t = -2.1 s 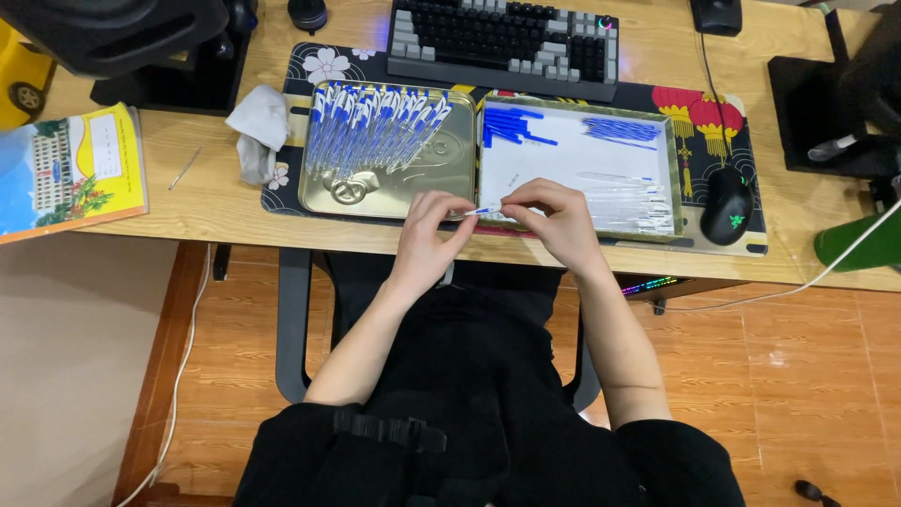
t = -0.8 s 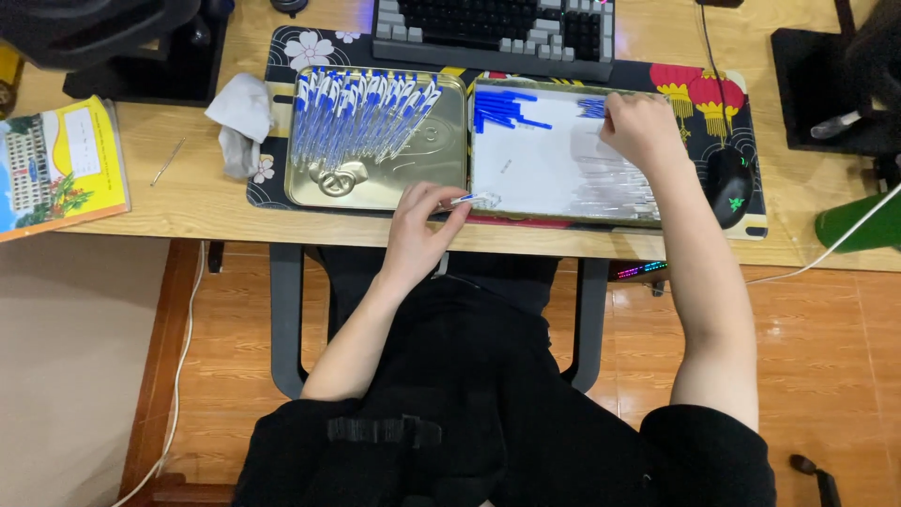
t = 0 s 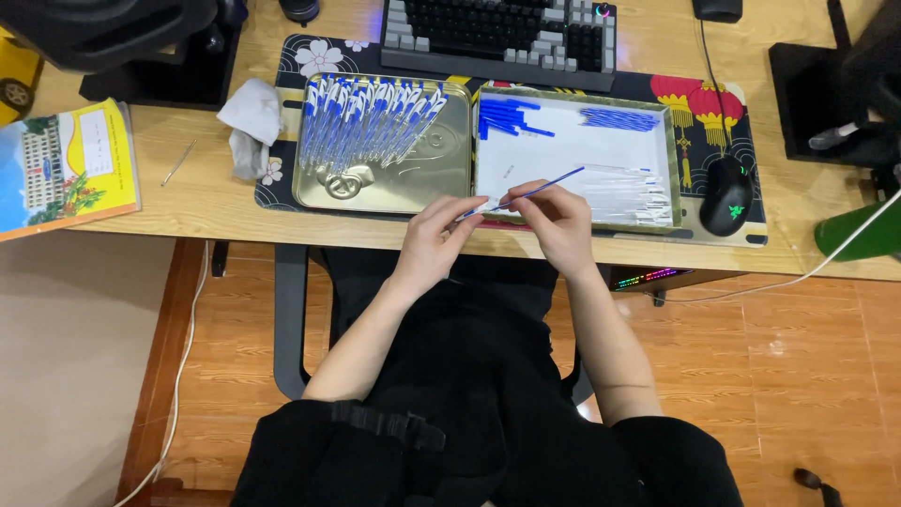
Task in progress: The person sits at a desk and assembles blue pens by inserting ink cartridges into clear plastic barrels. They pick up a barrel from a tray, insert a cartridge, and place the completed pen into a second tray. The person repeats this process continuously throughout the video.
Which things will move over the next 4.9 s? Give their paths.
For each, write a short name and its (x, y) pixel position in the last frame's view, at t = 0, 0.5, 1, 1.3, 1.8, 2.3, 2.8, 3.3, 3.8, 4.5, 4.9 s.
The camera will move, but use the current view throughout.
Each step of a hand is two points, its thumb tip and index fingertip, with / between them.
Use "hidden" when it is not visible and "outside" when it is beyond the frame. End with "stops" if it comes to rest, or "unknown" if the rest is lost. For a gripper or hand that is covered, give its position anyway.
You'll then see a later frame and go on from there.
clear pen barrel with white clip: (470, 213) (469, 215) (471, 217) (471, 218) (466, 214) (468, 215) (401, 180) (405, 180) (400, 108) (438, 166) (456, 199)
thin blue ink cartridge: (541, 187) (535, 189) (525, 198) (520, 200) hidden hidden hidden hidden hidden hidden hidden
left hand: (481, 216)/(487, 200) (482, 219)/(489, 203) (482, 223)/(484, 204) (482, 221)/(484, 204) (478, 218)/(481, 204) (481, 220)/(487, 206) (401, 149)/(400, 119) (393, 153)/(382, 122) (369, 79)/(358, 65) (453, 168)/(458, 152) (465, 201)/(474, 182)
right hand: (509, 201)/(506, 192) (507, 200)/(502, 197) (491, 212)/(492, 208) (487, 214)/(485, 209) (506, 202)/(498, 198) (493, 209)/(489, 207) (608, 144)/(611, 134) (602, 151)/(603, 147) (610, 141)/(609, 136) (547, 140)/(542, 129) (528, 164)/(528, 145)

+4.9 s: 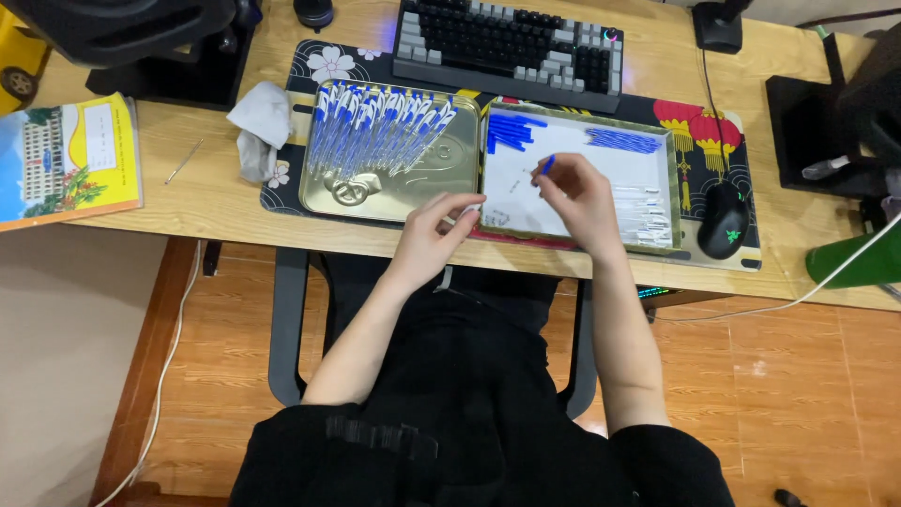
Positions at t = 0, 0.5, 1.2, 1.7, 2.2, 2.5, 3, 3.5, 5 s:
clear pen barrel with white clip: (466, 213) (481, 242) (480, 240) (481, 236) (485, 239) (488, 242) (486, 240) (493, 245) (487, 241)
blue pen plunger: (546, 166) (532, 227) (531, 227) (528, 228) (529, 229) (526, 236) (525, 233) (519, 243) (525, 246)
left hand: (475, 214)/(485, 197) (498, 244)/(508, 229) (496, 240)/(505, 227) (496, 237)/(504, 231) (497, 239)/(504, 234) (504, 242)/(511, 237) (499, 241)/(506, 236) (507, 248)/(516, 237) (498, 252)/(504, 216)
right hand: (538, 180)/(539, 163) (515, 230)/(526, 221) (509, 230)/(514, 222) (503, 233)/(501, 225) (522, 226)/(521, 218) (523, 230)/(519, 227) (525, 229)/(522, 221) (510, 245)/(509, 239) (508, 263)/(531, 186)

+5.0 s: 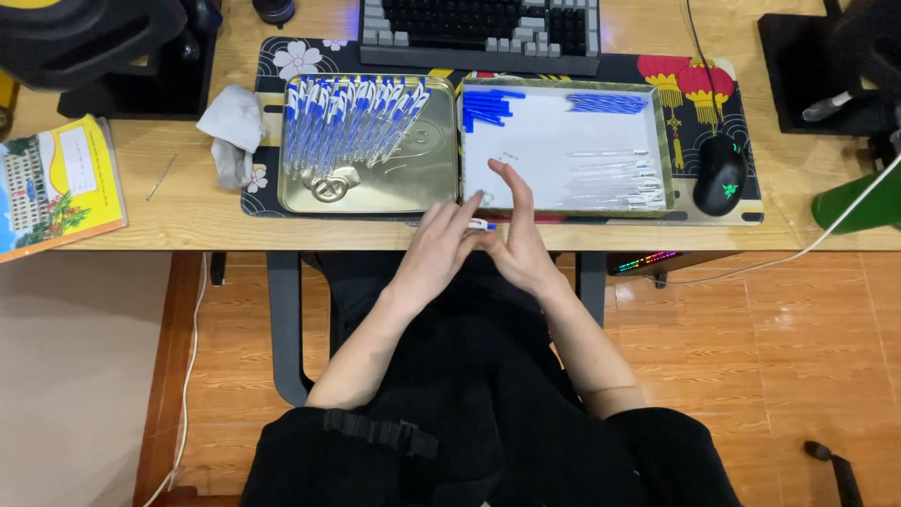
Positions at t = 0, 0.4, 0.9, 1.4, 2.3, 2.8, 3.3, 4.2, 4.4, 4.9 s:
clear pen barrel with white clip: (467, 224) (462, 236) (295, 123) (293, 112) hidden hidden hidden hidden hidden hidden
clear pen barrel with white clip: (610, 152) (610, 152) (610, 152) (610, 152) (612, 147) (613, 144) (420, 210) (435, 204) (435, 210) (448, 211)
left hand: (481, 234)/(482, 197) (490, 241)/(497, 221) (324, 116)/(303, 106) (306, 99)/(288, 105) (360, 154)/(361, 137) (380, 163)/(387, 150) (431, 184)/(444, 204) (452, 200)/(461, 204) (451, 201)/(462, 211) (459, 213)/(466, 205)
right hand: (485, 245)/(504, 162) (488, 257)/(507, 168) (584, 178)/(600, 147) (594, 151)/(590, 136) (594, 112)/(595, 107) (587, 143)/(584, 137) (437, 228)/(429, 193) (514, 153)/(510, 147) (516, 154)/(511, 146) (551, 122)/(553, 117)

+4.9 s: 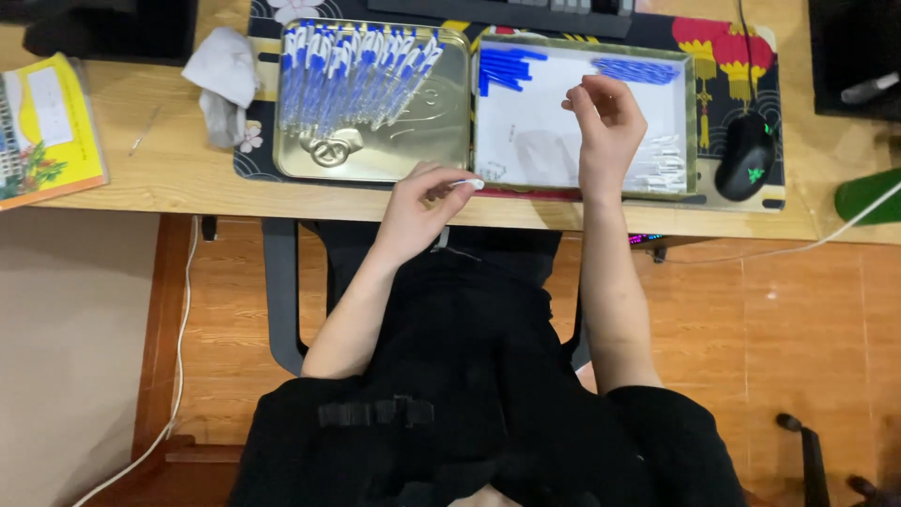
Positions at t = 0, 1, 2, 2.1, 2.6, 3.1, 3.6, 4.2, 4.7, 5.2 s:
clear pen barrel with white clip: (459, 184) (460, 182) (455, 182) (455, 183) (454, 190) (465, 205) (467, 199) (456, 189) stops
thin blue ink cartridge: hidden hidden hidden hidden (610, 129) (550, 187) (511, 178) hidden hidden hidden
left hand: (471, 187)/(479, 178) (479, 188)/(476, 177) (478, 187)/(474, 178) (479, 189)/(473, 181) (481, 193)/(470, 190) (492, 203)/(497, 188) (486, 201)/(490, 189) (480, 187)/(485, 180) stops
right hand: (578, 90)/(581, 84) (487, 180)/(491, 172) (640, 75)/(637, 74) (636, 72)/(633, 72) (613, 123)/(600, 119) (536, 186)/(531, 183) (491, 188)/(489, 185) (504, 146)/(502, 140) (505, 137)/(499, 130) (510, 87)/(505, 71)

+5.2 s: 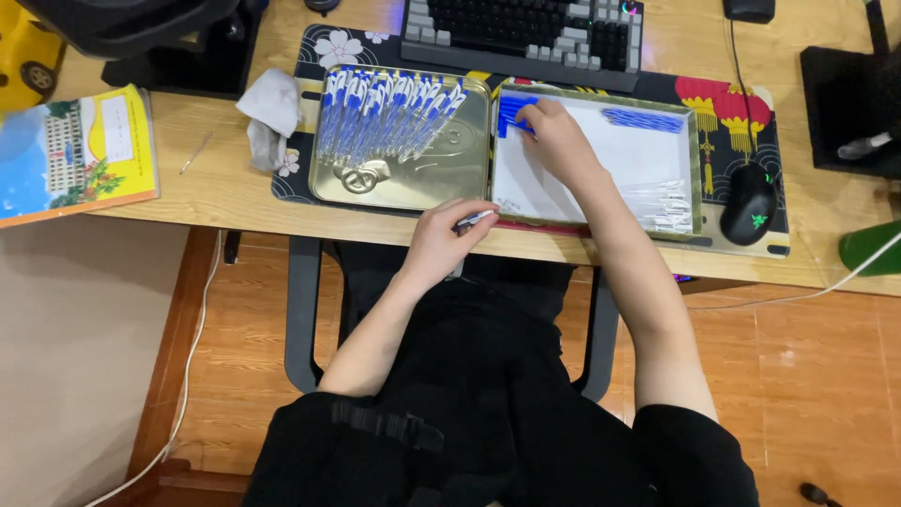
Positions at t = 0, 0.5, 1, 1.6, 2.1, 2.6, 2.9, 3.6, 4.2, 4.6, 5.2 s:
clear pen barrel with white clip: (472, 220) (462, 214) (471, 224) (472, 225) (472, 221) (473, 219) (482, 214) (488, 236) (417, 168) (327, 103) (333, 97)
blue pen plunger: (522, 125) (536, 117) (513, 213) (509, 213) (503, 210) (493, 211) hidden hidden hidden hidden hidden
left hand: (493, 218)/(498, 207) (483, 212)/(485, 201) (495, 226)/(495, 213) (495, 221)/(494, 212) (494, 220)/(495, 211) (492, 222)/(495, 206) (484, 224)/(493, 196) (504, 245)/(512, 229) (429, 177)/(428, 167) (341, 98)/(325, 103) (342, 83)/(328, 73)
right hand: (527, 133)/(522, 119) (535, 123)/(528, 109) (501, 219)/(500, 210) (509, 216)/(507, 205) (514, 212)/(511, 196) (499, 225)/(492, 206) (513, 215)/(509, 188) (542, 231)/(572, 163) (549, 216)/(577, 161) (577, 197)/(600, 159) (620, 160)/(617, 146)

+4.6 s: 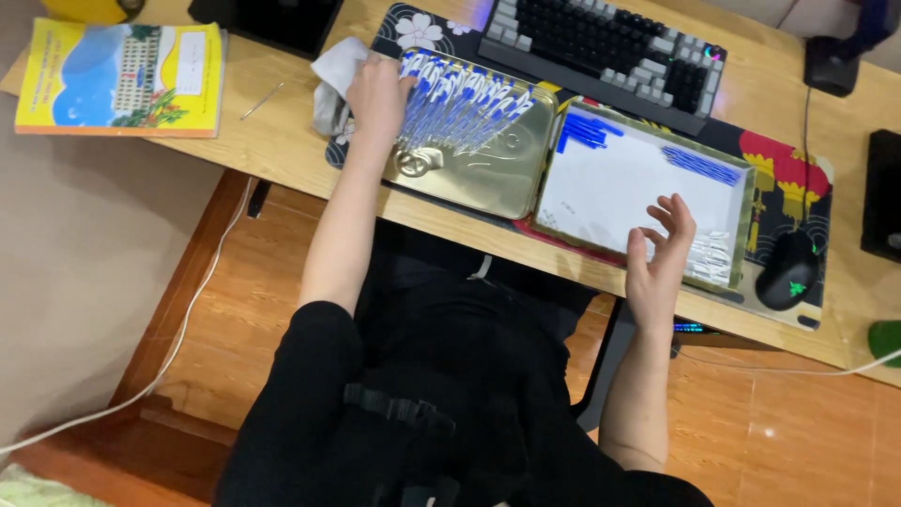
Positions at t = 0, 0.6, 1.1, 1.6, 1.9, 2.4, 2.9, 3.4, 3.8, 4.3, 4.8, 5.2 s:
clear pen barrel with white clip: (699, 233) (699, 233) (699, 233) (700, 202) (533, 241) (523, 168) (552, 200) (565, 230) (564, 228) (562, 228) (558, 223) (553, 223)
left hand: (417, 83)/(400, 85) (423, 69)/(412, 56) (465, 135)/(467, 125) (482, 162)/(491, 156) (539, 246)/(555, 224) (492, 198)/(510, 167) (529, 230)/(541, 184) (551, 240)/(563, 230) (549, 237)/(558, 228) (550, 237)/(559, 224) (546, 232)/(554, 220) (541, 232)/(549, 219)
right hand: (640, 230)/(671, 197) (686, 203)/(685, 188) (686, 230)/(681, 222) (687, 202)/(688, 194) (538, 249)/(539, 242) (570, 209)/(571, 198) (582, 204)/(587, 204) (590, 219)/(593, 210) (593, 216)/(596, 209) (585, 218)/(588, 211) (588, 217)/(591, 208) (604, 199)/(597, 174)

